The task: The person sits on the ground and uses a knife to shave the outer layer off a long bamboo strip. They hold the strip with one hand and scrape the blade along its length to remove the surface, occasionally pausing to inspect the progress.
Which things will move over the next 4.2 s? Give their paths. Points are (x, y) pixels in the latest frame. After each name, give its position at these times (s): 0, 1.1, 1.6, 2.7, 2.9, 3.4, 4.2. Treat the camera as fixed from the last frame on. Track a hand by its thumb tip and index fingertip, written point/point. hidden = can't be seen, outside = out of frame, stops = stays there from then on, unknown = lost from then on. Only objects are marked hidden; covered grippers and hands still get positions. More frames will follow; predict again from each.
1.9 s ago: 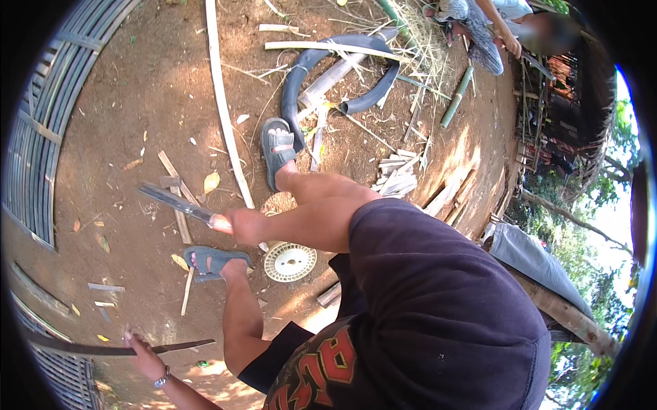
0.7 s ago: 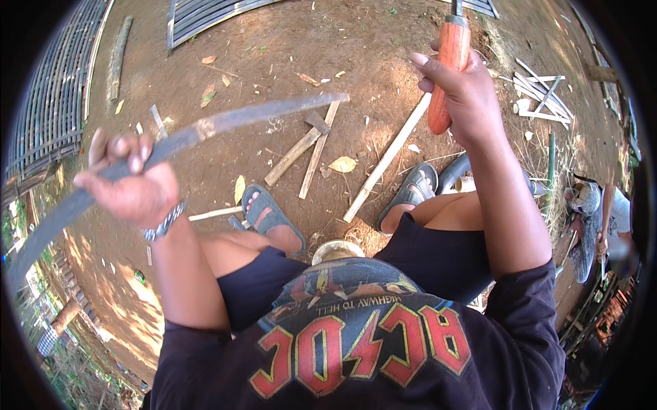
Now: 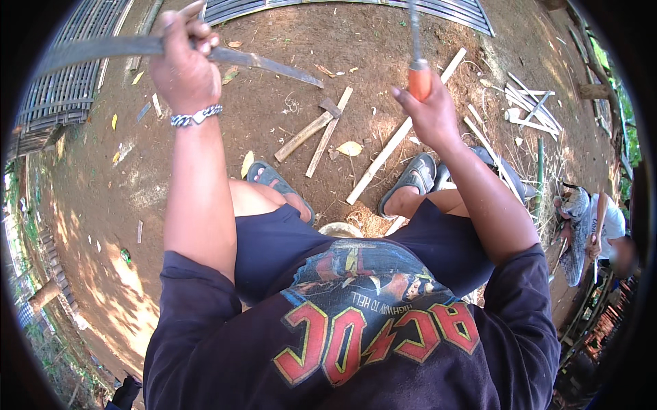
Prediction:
knife with orange handle: (417, 53) (183, 62) (170, 68) (167, 60) (164, 67) (164, 73) (200, 21)
long bamboo strip: (195, 50) (171, 74) (174, 82) (195, 68) (188, 72) (192, 76) (168, 52)
hammer with wooden handle: (308, 131) (309, 133) (332, 139) (408, 98) (408, 63) (396, 62) (396, 62)
short flat bamboo slat: (330, 131) (330, 131) (330, 131) (330, 131) (330, 131) (333, 135) (338, 88)
left hand: (162, 19)/(196, 7) (161, 44)/(171, 41) (154, 57)/(163, 54) (154, 45)/(164, 44) (149, 51)/(161, 48) (147, 59)/(160, 55) (204, 21)/(205, 18)
right hand: (391, 90)/(413, 81) (311, 142)/(313, 128) (324, 152)/(328, 142) (399, 99)/(408, 91) (392, 75)/(413, 71) (322, 146)/(327, 136) (248, 71)/(248, 16)

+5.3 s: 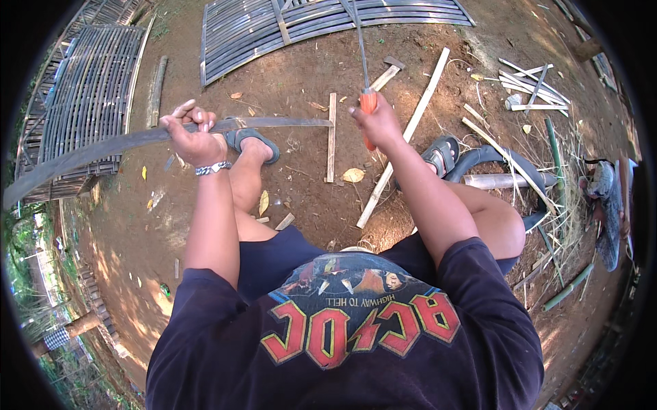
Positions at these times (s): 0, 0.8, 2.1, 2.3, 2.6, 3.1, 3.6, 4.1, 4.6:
knife with orange handle: (364, 72) (343, 145) (340, 151) (331, 157) (343, 154) (339, 158) (344, 155) (342, 159) (347, 140)
long bamboo strip: (180, 130) (205, 148) (206, 148) (206, 148) (206, 149) (200, 159) (200, 159) (198, 163) (182, 150)
left hand: (155, 125)/(188, 106) (147, 154)/(168, 149) (144, 158)/(165, 150) (144, 159)/(165, 152) (144, 160)/(166, 152) (139, 170)/(159, 159) (139, 169)/(159, 159) (139, 171)/(158, 161) (129, 164)/(143, 145)
right hand: (350, 110)/(363, 100) (357, 170)/(361, 166) (351, 181)/(354, 175) (354, 180)/(358, 175) (358, 180)/(361, 174) (352, 184)/(356, 178) (358, 183)/(361, 177) (357, 189)/(362, 182) (354, 170)/(362, 164)

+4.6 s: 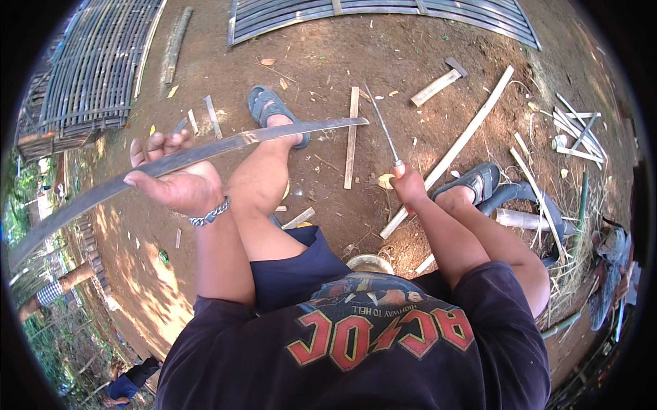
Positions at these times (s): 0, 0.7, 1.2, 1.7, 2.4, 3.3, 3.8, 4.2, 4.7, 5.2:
knife with orange handle: (389, 141) (369, 105) (282, 185) (304, 176) (309, 170) (349, 141) (381, 140) (383, 126) (368, 129) (395, 130)
long bamboo strip: (195, 155) (195, 179) (237, 223) (249, 230) (247, 222) (244, 209) (249, 196) (252, 162) (237, 144) (234, 139)
left hand: (120, 181)/(140, 144) (116, 226)/(139, 175) (145, 310)/(173, 263) (159, 321)/(183, 273) (158, 319)/(181, 270) (144, 308)/(170, 259) (133, 295)/(160, 248) (108, 253)/(136, 215) (91, 213)/(119, 185) (89, 208)/(118, 180)
right hand: (391, 178)/(400, 171) (374, 179)/(385, 160) (336, 228)/(342, 211) (356, 227)/(361, 209) (360, 224)/(362, 213) (377, 195)/(381, 185) (401, 180)/(404, 169) (402, 165)/(404, 157) (400, 162)/(402, 156) (412, 163)/(414, 159)

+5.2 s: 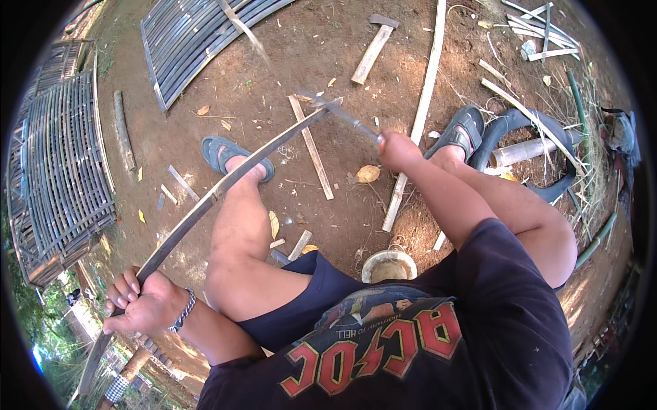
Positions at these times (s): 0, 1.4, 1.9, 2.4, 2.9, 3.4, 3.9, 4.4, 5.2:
knife with orange handle: (351, 121) (349, 125) (289, 156) (257, 228) (243, 246) (308, 163) (274, 195) (258, 222) (294, 161)
long bamboo strip: (187, 222) (193, 218) (187, 260) (207, 301) (209, 302) (215, 299) (208, 287) (214, 289) (216, 261)
left hand: (105, 336)/(114, 307) (111, 336)/(120, 308) (137, 368)/(147, 331) (178, 395)/(187, 359) (179, 401)/(187, 365) (183, 404)/(190, 366) (172, 398)/(181, 361) (179, 406)/(187, 368) (163, 396)/(171, 358)
right hand: (384, 148)/(384, 142) (383, 154)/(385, 148) (344, 190)/(346, 177) (331, 251)/(331, 237) (328, 247)/(326, 232) (361, 199)/(360, 188) (340, 224)/(339, 210) (337, 228)/(334, 215) (359, 177)/(356, 168)

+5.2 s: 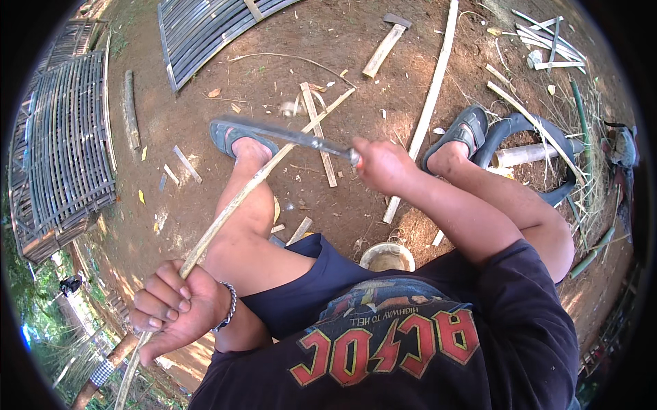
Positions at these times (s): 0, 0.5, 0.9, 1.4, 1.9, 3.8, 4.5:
knife with orange handle: (305, 140) (312, 135) (330, 123) (372, 104) (348, 112) (257, 183) (263, 172)
long bamboo strip: (220, 221) (225, 199) (228, 192) (230, 186) (224, 186) (208, 252) (215, 250)
left hand: (143, 364)/(158, 321) (128, 355)/(145, 317) (123, 348)/(141, 313) (115, 338)/(135, 306) (115, 330)/(131, 299) (163, 363)/(180, 320) (163, 367)/(180, 321)
right hand: (368, 161)/(366, 152) (372, 152)/(368, 141) (385, 140)/(382, 132) (406, 130)/(403, 123) (397, 133)/(395, 127) (325, 214)/(324, 201) (330, 206)/(328, 188)

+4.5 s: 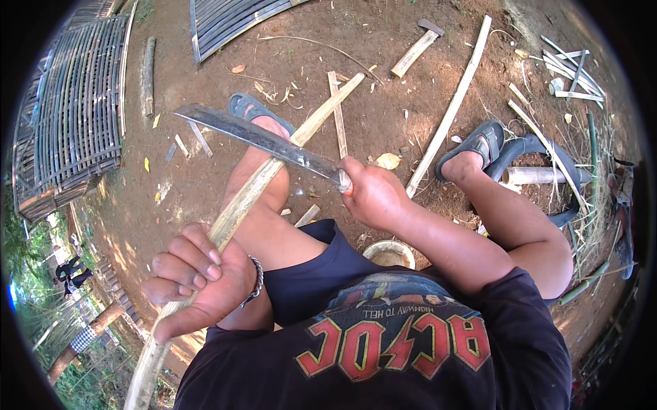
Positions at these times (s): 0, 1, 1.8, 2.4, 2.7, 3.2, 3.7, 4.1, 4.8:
knife with orange handle: (282, 150) (327, 115) (303, 134) (298, 134) (284, 147) (329, 104) (336, 98) (348, 97) (365, 88)
long bamboo strip: (230, 219) (235, 208) (233, 206) (234, 200) (238, 192) (239, 171) (242, 161) (244, 158) (249, 154)
left hand: (157, 343)/(182, 292) (158, 342)/(182, 292) (158, 343)/(182, 296) (152, 343)/(176, 294) (152, 345)/(176, 298) (126, 321)/(156, 283) (115, 304)/(148, 274) (118, 301)/(149, 272) (110, 297)/(143, 270)
right hand: (346, 193)/(346, 174) (367, 162)/(369, 152) (357, 171)/(358, 159) (358, 163)/(358, 151) (360, 160)/(359, 150) (370, 136)/(368, 130) (377, 129)/(377, 122) (383, 128)/(383, 121) (393, 119)/(393, 114)

